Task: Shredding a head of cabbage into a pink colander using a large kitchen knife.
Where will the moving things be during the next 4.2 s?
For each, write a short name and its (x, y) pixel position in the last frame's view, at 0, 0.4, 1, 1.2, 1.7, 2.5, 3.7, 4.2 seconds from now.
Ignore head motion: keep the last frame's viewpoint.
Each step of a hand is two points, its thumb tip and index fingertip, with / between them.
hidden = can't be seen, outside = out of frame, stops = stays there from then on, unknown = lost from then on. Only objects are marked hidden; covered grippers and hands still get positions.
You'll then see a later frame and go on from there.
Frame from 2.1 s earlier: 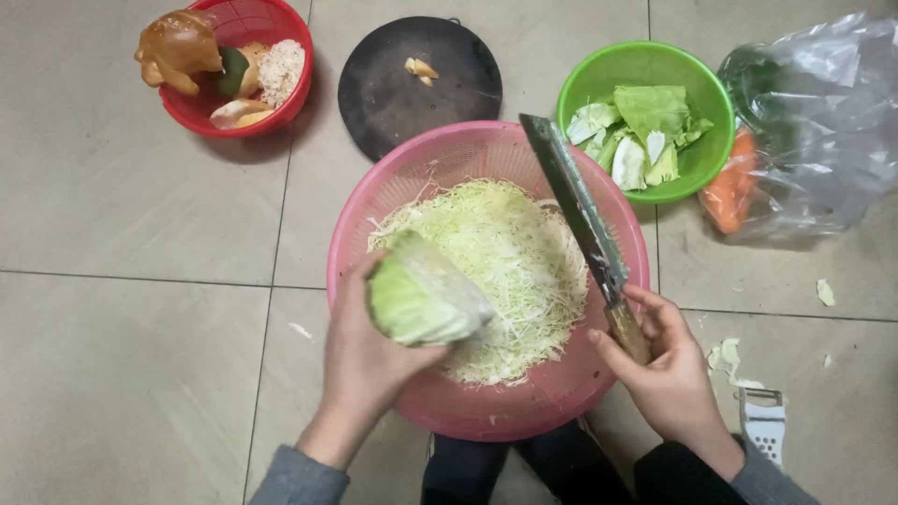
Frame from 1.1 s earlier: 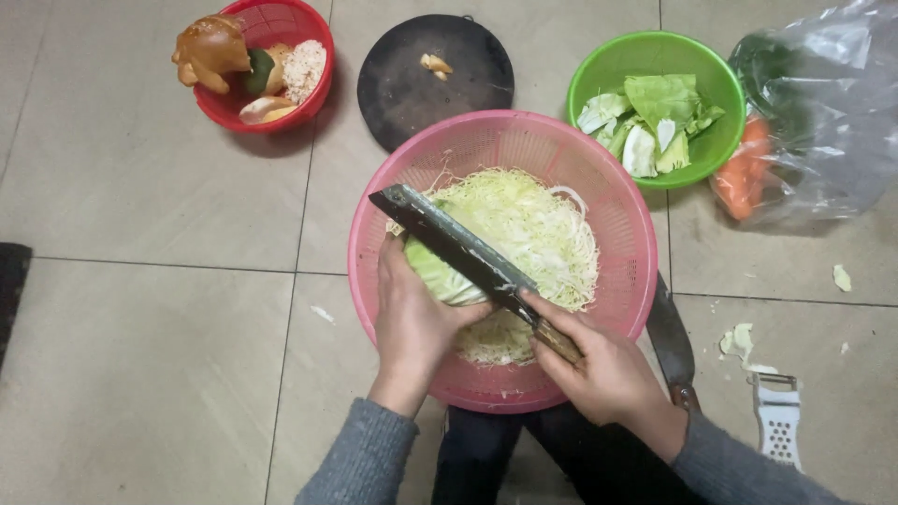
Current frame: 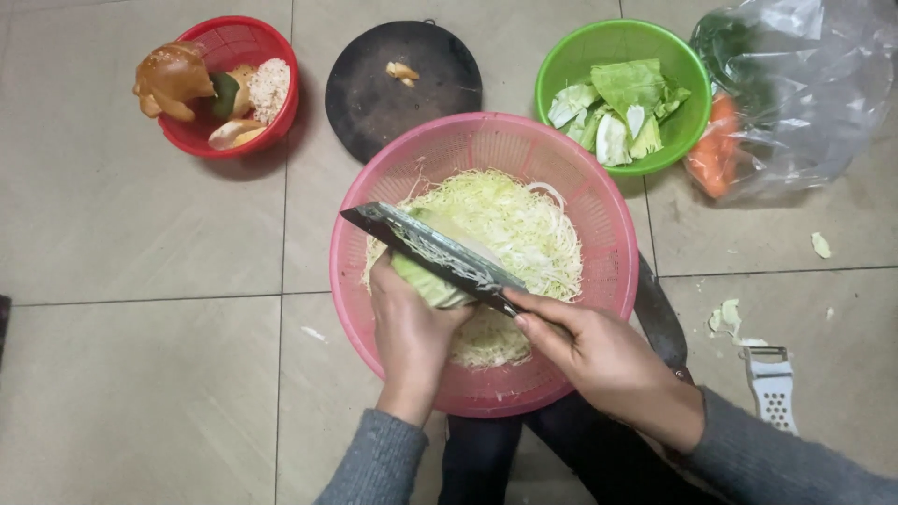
partly cut cabbage head: (435, 272) (447, 270) (454, 246) (447, 259) (447, 276) stops
wide cleaver with pale wooden handle: (452, 264) (465, 253) (485, 297) (470, 279) (464, 256) (467, 281) (459, 272) (458, 261)
left hand: (472, 309)/(393, 251) (485, 314)/(402, 248) (479, 303)/(421, 247) (481, 301)/(418, 251) (486, 312)/(403, 245) stops
right hand: (529, 330)/(511, 302) (524, 311)/(508, 287) (587, 379)/(558, 340) (553, 355)/(533, 318) (528, 321)/(515, 295) (559, 366)/(535, 328) (541, 351)/(525, 315) (533, 330)/(518, 300)

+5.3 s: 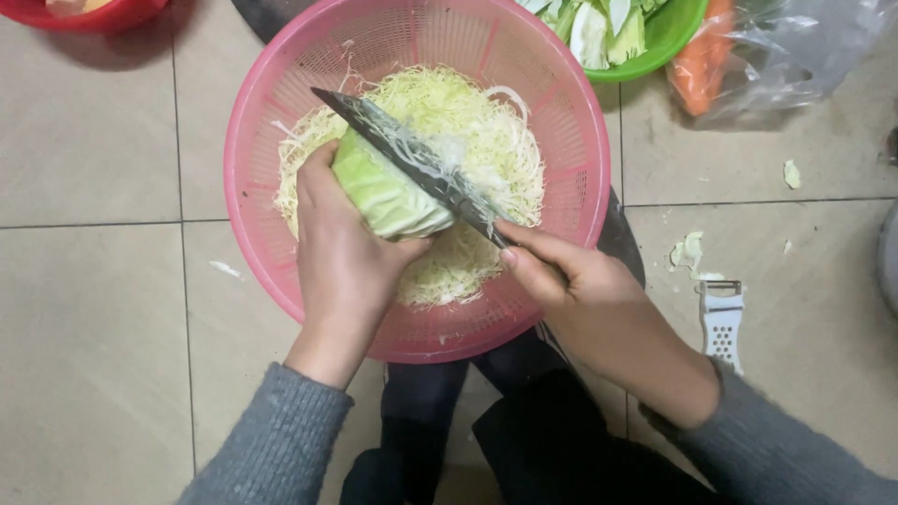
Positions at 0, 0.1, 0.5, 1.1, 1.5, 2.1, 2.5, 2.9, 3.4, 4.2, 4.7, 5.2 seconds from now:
partly cut cabbage head: (393, 185) (396, 184) (399, 187) (393, 200) (397, 172) (381, 206) (381, 203) (391, 197) (393, 184) (377, 198) (383, 195) (390, 190)
wide cleaver with pale wooden handle: (432, 180) (427, 166) (450, 183) (447, 201) (418, 234) (393, 186) (413, 191) (428, 188) (467, 190) (397, 194) (409, 170) (435, 166)
left hand: (432, 241)/(335, 146) (431, 245)/(337, 150) (441, 263)/(323, 133) (423, 264)/(337, 157) (426, 252)/(345, 164) (420, 264)/(326, 161) (418, 264)/(332, 163) (419, 264)/(337, 159) (418, 260)/(331, 157) (415, 259)/(323, 161) (415, 261)/(326, 159) (413, 269)/(323, 164)
right hand: (516, 269)/(504, 238) (489, 236)/(484, 211) (511, 260)/(497, 238) (521, 305)/(508, 256) (539, 337)/(508, 294) (485, 270)/(471, 238) (506, 285)/(490, 247) (512, 277)/(499, 245) (571, 300)/(541, 269) (494, 286)/(476, 246) (479, 245)/(471, 218) (495, 232)/(483, 213)

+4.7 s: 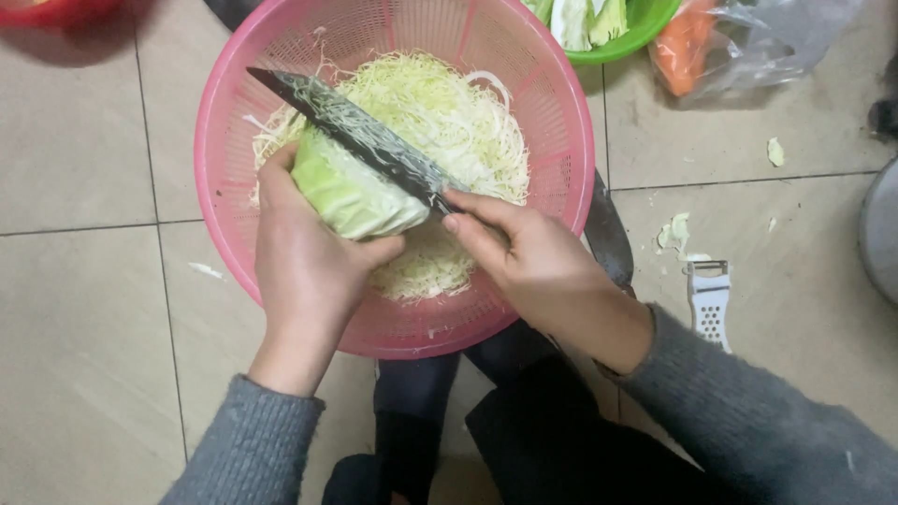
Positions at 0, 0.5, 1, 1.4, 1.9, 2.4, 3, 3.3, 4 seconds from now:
partly cut cabbage head: (358, 182) (365, 177) (353, 192) (358, 190) (363, 188) (369, 189) (369, 194) (372, 181) (192, 229)
wide cleaver with pale wooden handle: (382, 154) (411, 150) (369, 172) (396, 170) (423, 189) (367, 191) (395, 176) (451, 179) (415, 264)
left hand: (395, 251)/(294, 146) (394, 259)/(291, 151) (391, 262)/(295, 153) (389, 263)/(295, 154) (400, 265)/(287, 151) (402, 250)/(304, 156) (403, 259)/(311, 151) (398, 266)/(303, 151) (225, 289)/(145, 220)
right hand: (458, 232)/(451, 204) (477, 218)/(466, 198) (464, 260)/(450, 223) (483, 252)/(468, 225) (531, 297)/(507, 262) (476, 294)/(450, 249) (480, 263)/(469, 228) (523, 246)/(507, 236) (476, 346)/(447, 301)

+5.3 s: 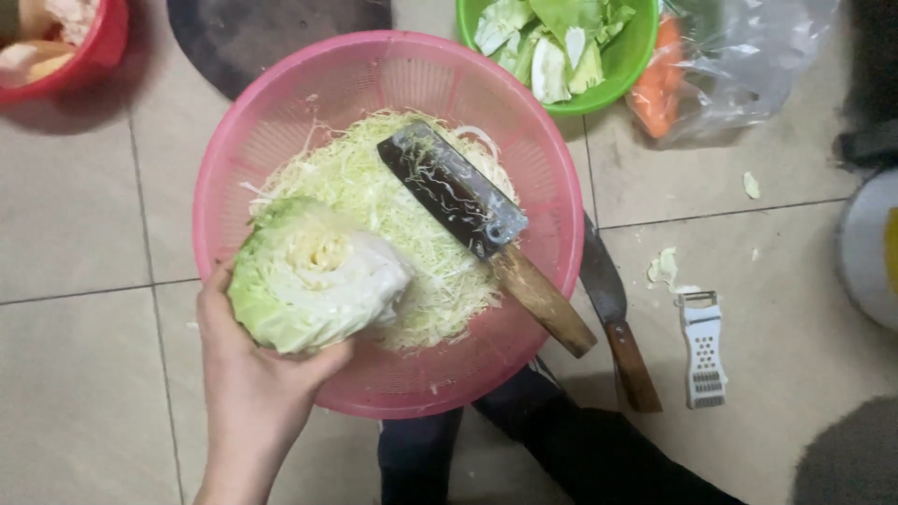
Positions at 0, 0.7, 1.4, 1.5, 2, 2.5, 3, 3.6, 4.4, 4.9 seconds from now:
partly cut cabbage head: (317, 276) (327, 276) (369, 271) (370, 279) (410, 296) (429, 315) (462, 327) (562, 302) (701, 271) (552, 325)
narrower knife with brown wooden handle: (610, 309) (610, 309) (610, 309) (610, 309) (599, 293) (646, 249) (625, 108) (755, 252) (733, 244) (720, 256)
green bowl of cabbage leaves: (557, 38) (557, 38) (557, 38) (557, 38) (557, 38) (557, 38) (562, 19) (669, 203) (868, 168) (868, 168)
left hand: (340, 350)/(229, 260) (373, 344)/(241, 250) (431, 341)/(347, 248) (432, 342)/(356, 259) (427, 352)/(413, 312) (383, 354)/(374, 326) (391, 346)/(395, 321) (550, 361)/(546, 348) (736, 407)/(660, 245) (509, 343)/(518, 314)

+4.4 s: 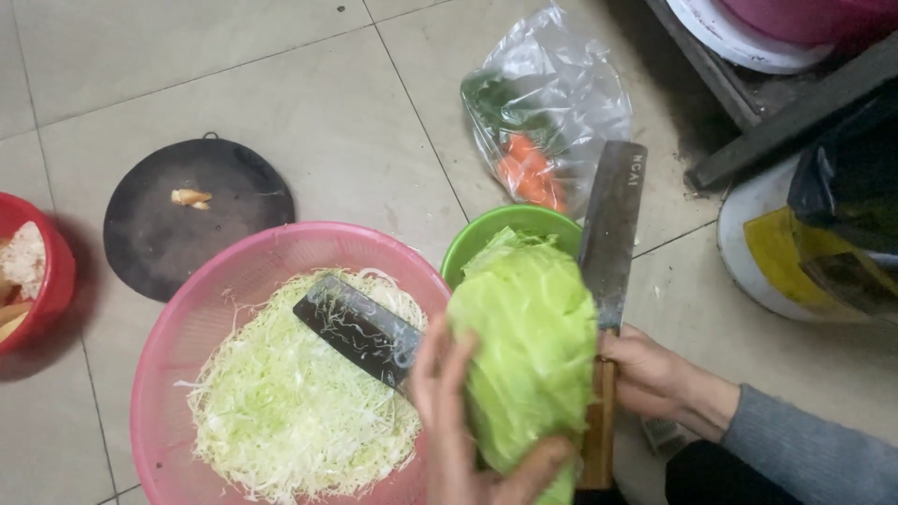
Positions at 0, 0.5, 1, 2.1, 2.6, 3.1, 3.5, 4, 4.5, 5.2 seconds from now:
partly cut cabbage head: (522, 358) (486, 414) hidden (450, 393) (462, 406) (486, 414) (468, 435) (418, 450) (326, 476) (320, 417)
narrower knife with brown wooden handle: (606, 295) (593, 312) (614, 262) (464, 415) (477, 401) (480, 331) (564, 335) (543, 320) (514, 298) (514, 298)
left hand: (585, 465)/(483, 348) (445, 448)/(459, 411) unknown
right hand: (584, 341)/(554, 330) (553, 374)/(572, 362) (567, 320)/(569, 318) (514, 465)/(505, 374) (530, 415)/(542, 378) (546, 353)/(559, 386) (575, 331)/(575, 354) (551, 353)/(559, 293) (507, 360)/(503, 302) (366, 456)/(337, 421)

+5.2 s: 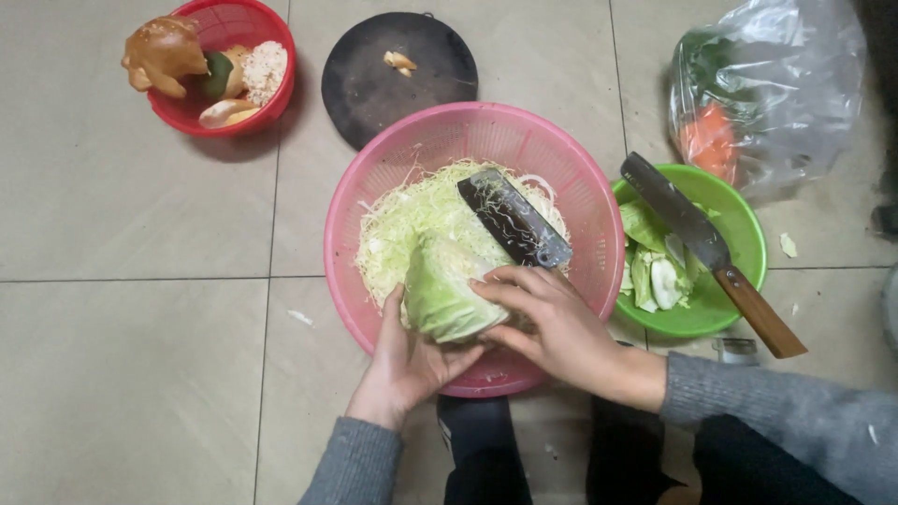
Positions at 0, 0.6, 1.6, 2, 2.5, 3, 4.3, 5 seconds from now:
partly cut cabbage head: (455, 290) (422, 275) (453, 249) (454, 238) (457, 256) (449, 248) (450, 253) (460, 238)
wide cleaver with pale wooden handle: (526, 236) (526, 236) (495, 248) (475, 259) (485, 235) (474, 253) (504, 248) (482, 271)
left hand: (396, 272)/(452, 303) (458, 332)/(359, 238) (482, 295)/(412, 216) (480, 295)/(428, 234) (481, 302)/(416, 222) (474, 298)/(424, 240) (476, 301)/(412, 222) (473, 298)/(428, 232)
right hand: (490, 335)/(477, 297) (492, 293)/(481, 251) (559, 345)/(548, 300) (545, 348)/(528, 313) (534, 313)/(521, 285) (537, 339)/(522, 307) (548, 323)/(535, 295) (554, 384)/(535, 332)

